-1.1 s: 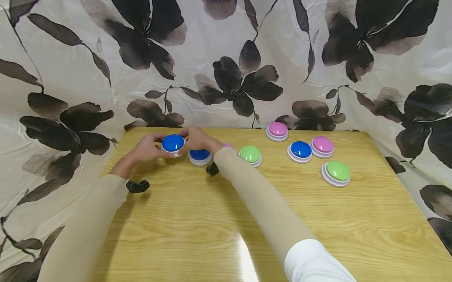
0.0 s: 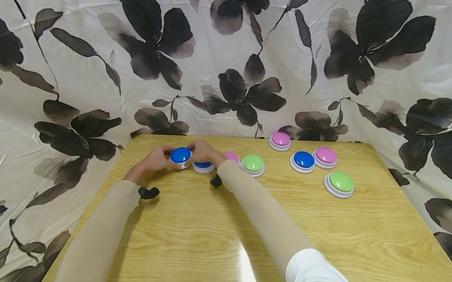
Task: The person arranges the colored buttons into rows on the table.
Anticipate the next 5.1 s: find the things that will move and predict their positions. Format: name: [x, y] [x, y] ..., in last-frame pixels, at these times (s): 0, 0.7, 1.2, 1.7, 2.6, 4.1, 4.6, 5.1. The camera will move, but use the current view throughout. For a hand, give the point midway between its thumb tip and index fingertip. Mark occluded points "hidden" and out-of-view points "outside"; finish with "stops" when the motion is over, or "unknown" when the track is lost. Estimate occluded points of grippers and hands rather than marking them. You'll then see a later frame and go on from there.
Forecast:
left hand: [174, 157] [174, 158] [174, 161] [174, 162] [165, 157] [203, 188] [211, 187] [221, 185]
right hand: [180, 156] [179, 157] [179, 160] [179, 161] [222, 157] [304, 177] [331, 169] [341, 171]

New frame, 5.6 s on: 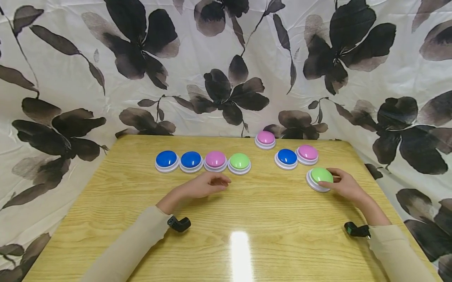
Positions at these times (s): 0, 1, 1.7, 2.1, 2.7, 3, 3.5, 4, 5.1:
green button with white base: [320, 179] [306, 182] [294, 187] [293, 187] [294, 187] [295, 187] [292, 188] [278, 187] [247, 185]
left hand: [221, 184] [244, 187] [254, 188] [264, 187] [276, 184] [280, 185] [279, 186] [265, 185] [236, 184]
right hand: [314, 175] [301, 182] [290, 187] [290, 187] [292, 188] [292, 188] [289, 188] [276, 187] [245, 185]

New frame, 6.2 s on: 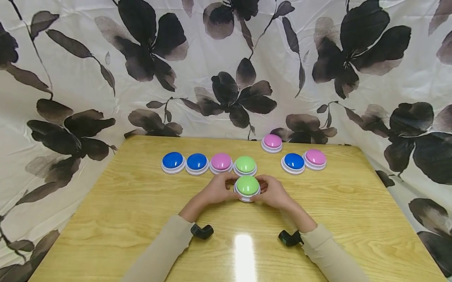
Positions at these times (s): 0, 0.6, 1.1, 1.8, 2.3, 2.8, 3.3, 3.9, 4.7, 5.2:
blue button with white base: [293, 163] [293, 163] [293, 163] [293, 163] [293, 163] [293, 163] [293, 163] [292, 163] [288, 175] [286, 188]
left hand: [236, 186] [235, 187] [235, 188] [234, 187] [233, 187] [233, 183] [247, 188] [263, 197] [268, 191] [268, 192]
right hand: [244, 188] [244, 188] [243, 189] [243, 189] [265, 171] [285, 162] [283, 153] [280, 158] [280, 174] [278, 187]

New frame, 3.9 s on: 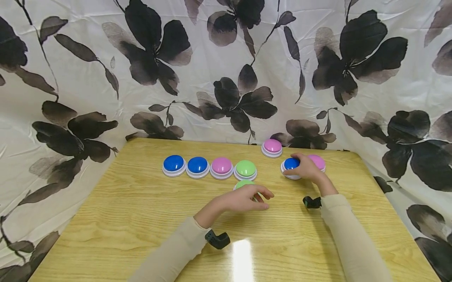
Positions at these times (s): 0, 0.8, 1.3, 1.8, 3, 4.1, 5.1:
blue button with white base: [292, 167] [288, 180] [286, 192] [286, 202] [284, 206] [230, 198] [219, 188]
left hand: [263, 201] [268, 195] [268, 195] [272, 198] [274, 205] [223, 197] [211, 187]
right hand: [280, 163] [280, 178] [278, 191] [278, 201] [280, 206] [227, 198] [215, 187]

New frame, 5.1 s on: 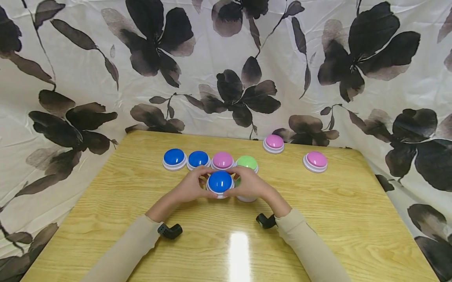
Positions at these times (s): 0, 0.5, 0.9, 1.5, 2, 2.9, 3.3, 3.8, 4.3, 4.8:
right hand: [216, 182] [214, 184] [214, 184] [215, 183] [215, 184] [216, 182] [217, 182] [234, 160] [255, 154] [268, 151]

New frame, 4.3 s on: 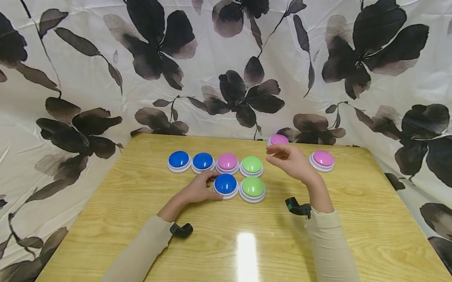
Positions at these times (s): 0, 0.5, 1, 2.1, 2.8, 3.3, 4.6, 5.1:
pink button with white base: [278, 142] [278, 142] [278, 142] [278, 142] [277, 144] [278, 144] [280, 155] [282, 163]
left hand: [216, 185] [216, 185] [213, 180] [223, 180] [229, 178] [232, 179] [239, 182] [249, 179]
right hand: [259, 155] [272, 152] [280, 152] [279, 144] [277, 144] [274, 143] [274, 155] [276, 163]

